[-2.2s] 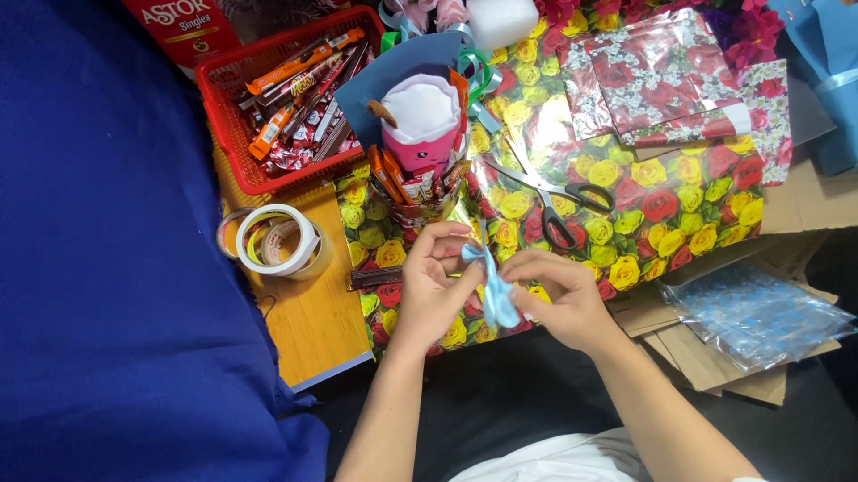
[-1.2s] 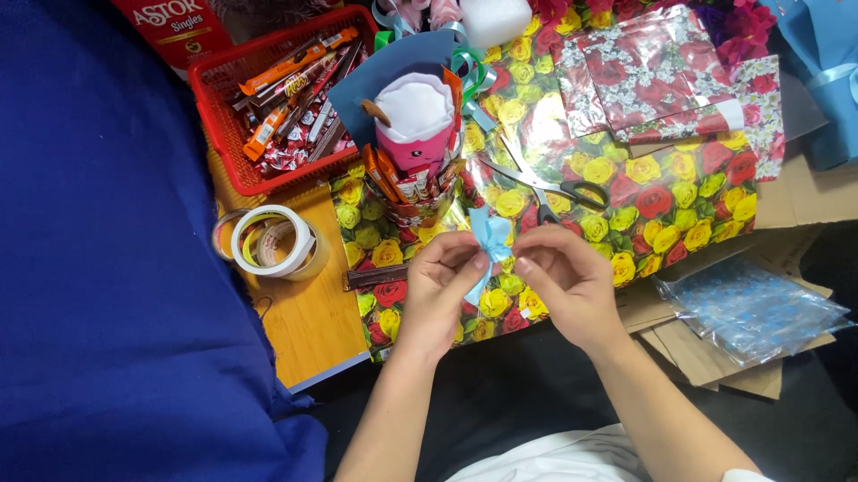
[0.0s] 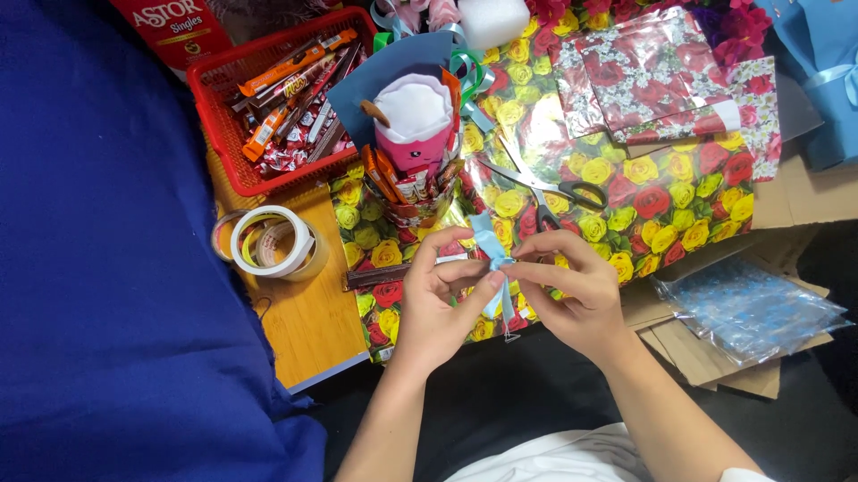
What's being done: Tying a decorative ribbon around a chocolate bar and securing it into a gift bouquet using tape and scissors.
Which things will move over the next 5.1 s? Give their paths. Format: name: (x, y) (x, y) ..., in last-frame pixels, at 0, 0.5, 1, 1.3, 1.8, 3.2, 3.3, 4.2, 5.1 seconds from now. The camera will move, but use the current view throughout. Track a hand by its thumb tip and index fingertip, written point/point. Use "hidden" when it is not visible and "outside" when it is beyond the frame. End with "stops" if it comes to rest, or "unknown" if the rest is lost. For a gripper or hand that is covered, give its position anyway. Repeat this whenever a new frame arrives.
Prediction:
light blue ribbon bow: (500, 264) (509, 260) (507, 254) (518, 237) (500, 249) (475, 243) (479, 244) (495, 252) (487, 254)
left hand: (500, 282)/(475, 233) (486, 261)/(495, 238) (499, 268)/(517, 264) (483, 267)/(457, 260) (504, 261)/(499, 248) (474, 244)/(470, 235) (478, 246)/(473, 236) (494, 254)/(492, 248) (487, 254)/(489, 254)
right hand: (519, 273)/(504, 277) (497, 276)/(496, 255) (532, 253)/(507, 249) (535, 245)/(525, 229) (513, 257)/(502, 244) (508, 257)/(509, 247) (515, 248)/(513, 242) (511, 233)/(516, 225) (514, 226)/(502, 232)

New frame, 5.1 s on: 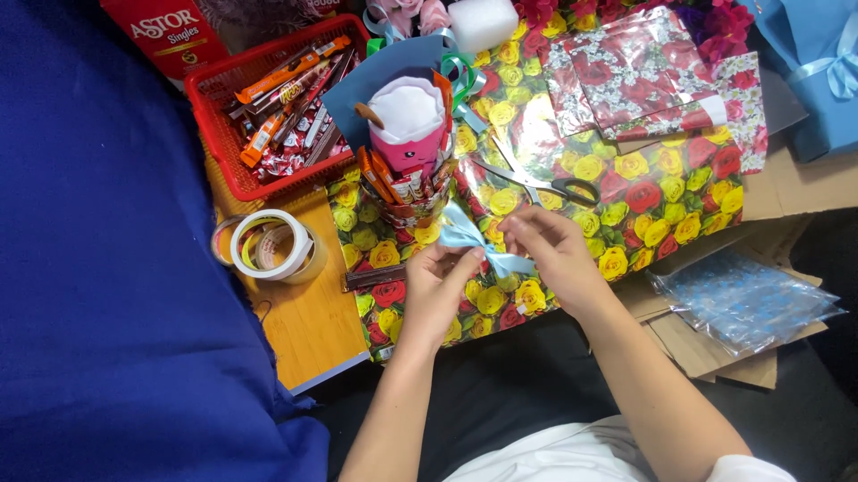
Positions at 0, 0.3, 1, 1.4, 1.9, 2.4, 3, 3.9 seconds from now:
light blue ribbon bow: (484, 249) (483, 246) (491, 240) (494, 235) (491, 235) (491, 228) (500, 224) (492, 233)
right hand: (510, 221)/(498, 227) (501, 250)/(501, 240) (493, 251)/(489, 222) (499, 239)/(492, 225) (495, 242)/(492, 225) (501, 245)/(498, 248) (522, 254)/(501, 251) (500, 246)/(503, 229)

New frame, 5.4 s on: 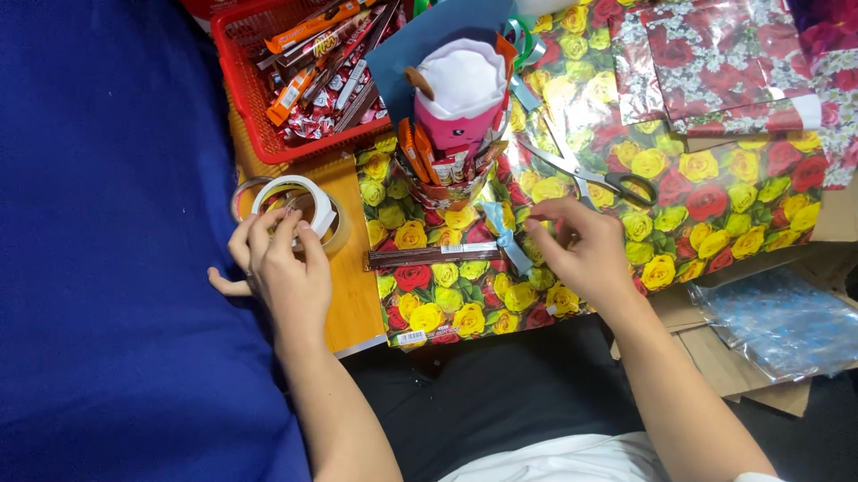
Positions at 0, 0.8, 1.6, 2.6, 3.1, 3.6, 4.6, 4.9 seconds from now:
white tape roll: (292, 210) (451, 279) (500, 270) (473, 261) (438, 243) (449, 246) stops
black-handled scissors: (581, 175) (581, 175) (581, 175) (606, 192) (589, 294) (548, 294) (551, 302) (551, 303)
left hand: (304, 226)/(305, 217) (462, 300)/(451, 296) (520, 275)/(527, 248) (482, 266)/(489, 229) (443, 250)/(446, 223) (454, 254)/(461, 220) stops
right hand: (537, 223)/(527, 209) (602, 208)/(618, 182) (536, 280)/(534, 273) (621, 233)/(630, 184) (582, 328)/(576, 261) (560, 342)/(551, 284) (563, 342)/(551, 295) (563, 340)/(551, 295)

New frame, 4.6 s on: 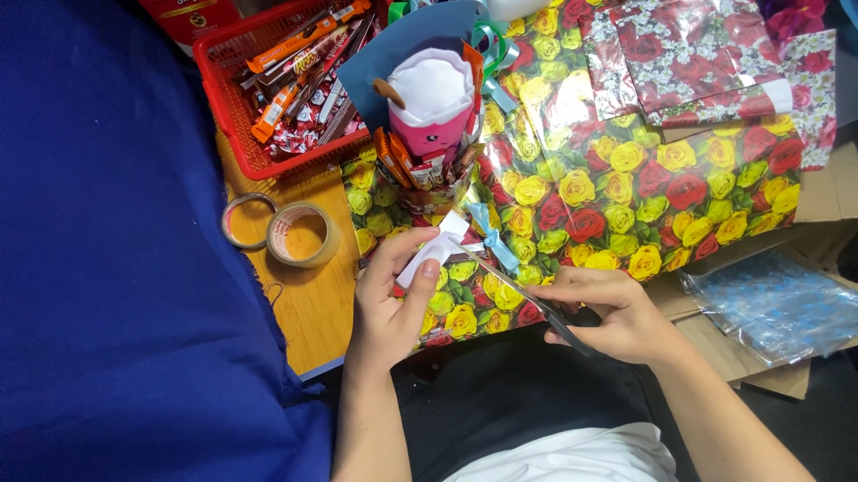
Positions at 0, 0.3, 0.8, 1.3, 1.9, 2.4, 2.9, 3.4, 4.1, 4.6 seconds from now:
white tape roll: (429, 252) (428, 252) (428, 252) (427, 255) (427, 255) (425, 255) (426, 256) (420, 263) (439, 268) (446, 272)
black-handled scissors: (532, 299) (532, 299) (533, 298) (532, 298) (527, 296) (533, 294) (535, 286) (557, 269) (584, 163) (587, 161)
left hand: (429, 264)/(434, 231) (429, 261)/(434, 228) (428, 266)/(430, 232) (428, 260)/(431, 245) (429, 261)/(435, 248) (431, 256)/(438, 249) (434, 252)/(439, 247) (413, 246)/(417, 243) (447, 263)/(455, 255) (462, 266)/(469, 258)
right hand: (545, 337)/(529, 291) (545, 334)/(530, 291) (545, 333)/(534, 290) (541, 337)/(533, 290) (542, 348)/(534, 285) (561, 343)/(545, 268) (557, 332)/(558, 256) (589, 306)/(581, 236) (586, 193)/(576, 170) (491, 270)/(483, 257)

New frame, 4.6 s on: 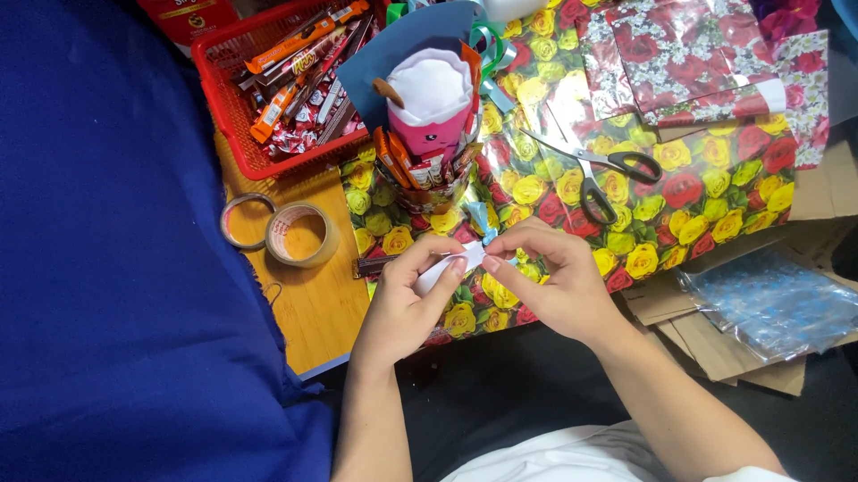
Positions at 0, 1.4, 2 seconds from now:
long brown chocolate bar: (374, 266) (374, 266) (429, 276)
white tape roll: (446, 269) (285, 230) (290, 230)
left hand: (461, 264)/(469, 255) (316, 236)/(270, 196) (327, 243)/(309, 208)
right hand: (490, 267)/(483, 254) (510, 253)/(512, 206) (498, 246)/(499, 210)

